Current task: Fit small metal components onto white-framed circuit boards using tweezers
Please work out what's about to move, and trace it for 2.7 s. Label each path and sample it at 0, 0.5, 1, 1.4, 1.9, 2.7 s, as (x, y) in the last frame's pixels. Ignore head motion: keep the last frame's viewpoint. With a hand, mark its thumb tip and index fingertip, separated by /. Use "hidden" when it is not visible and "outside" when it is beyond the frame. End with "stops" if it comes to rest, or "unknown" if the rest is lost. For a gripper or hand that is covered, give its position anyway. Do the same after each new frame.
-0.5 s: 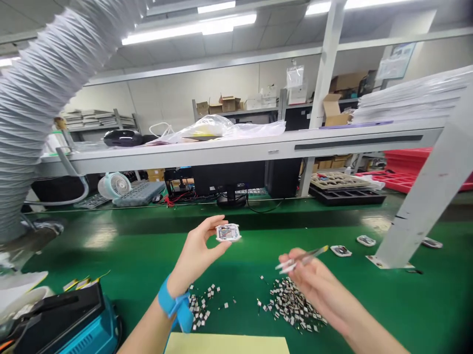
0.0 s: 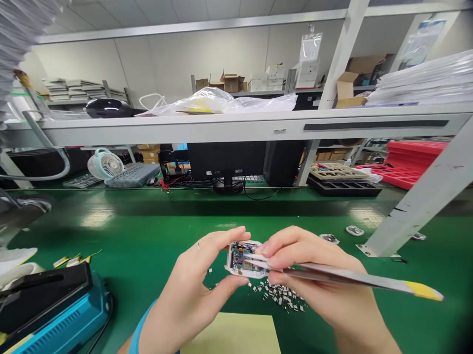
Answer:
metal tweezers with yellow end: (344, 278) (328, 262) (314, 249) (309, 262) (308, 260) (291, 268)
white-framed circuit board: (247, 259) (242, 242) (242, 242) (244, 250) (244, 251) (244, 261)
left hand: (242, 275)/(244, 233) (236, 256)/(241, 259) (240, 260)/(234, 263) (244, 270)/(239, 274) (240, 273)/(244, 279) (253, 286)/(240, 271)

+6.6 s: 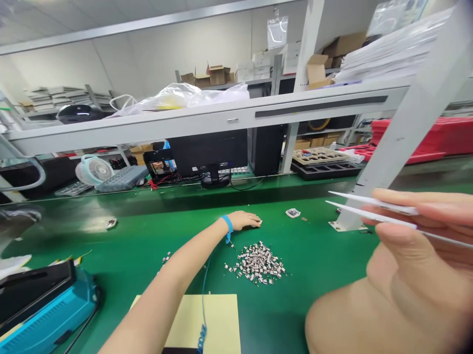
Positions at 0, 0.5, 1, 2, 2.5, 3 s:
metal tweezers with yellow end: hidden (383, 201) (389, 198) (264, 220) (193, 341) (231, 343)
white-framed circuit board: hidden hidden (221, 216) (208, 211) (182, 196) hidden
yellow backing sheet with black strips: (188, 326) (188, 326) (188, 326) (188, 326) outside outside
left hand: (246, 225)/(261, 226) (230, 221)/(236, 217) (222, 219)/(221, 215) (220, 224)/(221, 211) (191, 205)/(183, 204) unknown

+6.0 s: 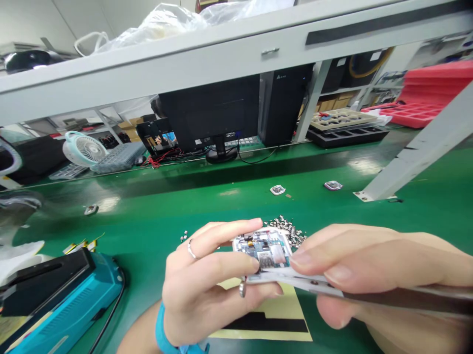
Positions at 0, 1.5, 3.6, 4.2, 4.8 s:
white-framed circuit board: (264, 253) hidden (174, 198) stops
white-framed circuit board: (277, 190) (277, 190) hidden (266, 162) (291, 197)
left hand: (277, 283)/(261, 272) (278, 305)/(255, 274) (267, 200)/(269, 190) (277, 171)/(267, 144) (292, 212)/(291, 218)

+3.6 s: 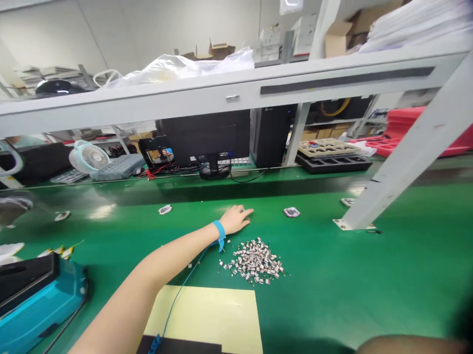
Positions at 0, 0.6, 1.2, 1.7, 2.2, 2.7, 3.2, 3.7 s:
metal tweezers with yellow end: hidden (427, 216) (292, 284) (306, 246) (311, 258) (304, 255) (281, 273) (275, 279)
white-framed circuit board: hidden (238, 183) (231, 217) (237, 234) (235, 237) (236, 233) (228, 236) (228, 238)
left hand: (248, 220)/(251, 210) (244, 192)/(237, 168) (231, 231)/(225, 236) (238, 253)/(218, 256) (242, 264)/(219, 260) (241, 261)/(225, 258) (244, 272)/(225, 245) (243, 275)/(225, 250)

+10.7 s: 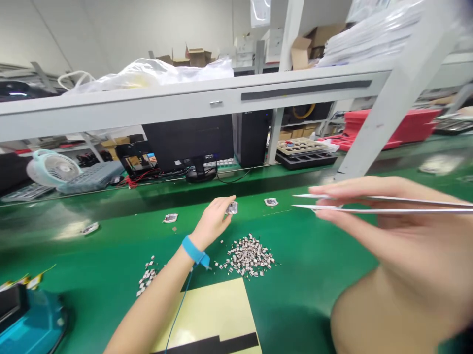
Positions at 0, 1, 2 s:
metal tweezers with yellow end: (384, 205) (283, 229) (290, 233)
white-framed circuit board: (231, 207) (231, 215) (229, 226)
left hand: (230, 214)/(238, 198) (233, 231)/(232, 232) (234, 247)/(228, 248)
right hand: (325, 206)/(334, 197) (251, 240)/(241, 227) (249, 251)/(246, 230)

